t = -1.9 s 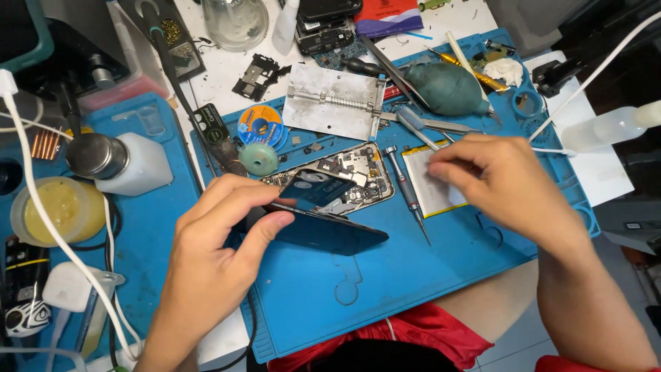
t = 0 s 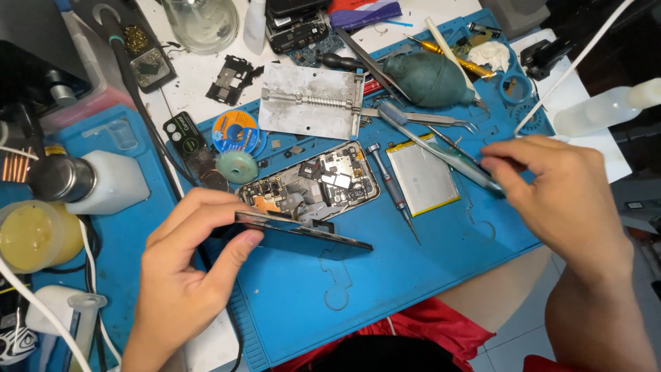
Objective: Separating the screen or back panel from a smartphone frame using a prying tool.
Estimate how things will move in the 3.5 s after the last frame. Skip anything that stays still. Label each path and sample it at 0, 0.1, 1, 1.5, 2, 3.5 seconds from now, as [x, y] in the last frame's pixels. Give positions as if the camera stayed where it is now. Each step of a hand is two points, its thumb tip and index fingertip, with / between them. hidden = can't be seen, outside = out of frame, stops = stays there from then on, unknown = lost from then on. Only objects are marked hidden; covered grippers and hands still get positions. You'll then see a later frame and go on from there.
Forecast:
black smartphone screen assembly: [302, 236] [300, 235] [281, 234] [281, 244] [280, 245] [289, 251]
thin metal prying tool: [472, 158] [470, 156] [585, 177] [400, 229] [405, 232] [410, 274]
left hand: [258, 231]/[256, 215] [256, 229]/[254, 210] [245, 224]/[242, 196] [246, 231]/[248, 219] [247, 231]/[248, 212] [250, 235]/[257, 230]
right hand: [490, 164]/[484, 157] [485, 168]/[475, 158] [576, 179]/[556, 164] [379, 235]/[402, 229] [363, 237]/[387, 227] [382, 263]/[412, 274]

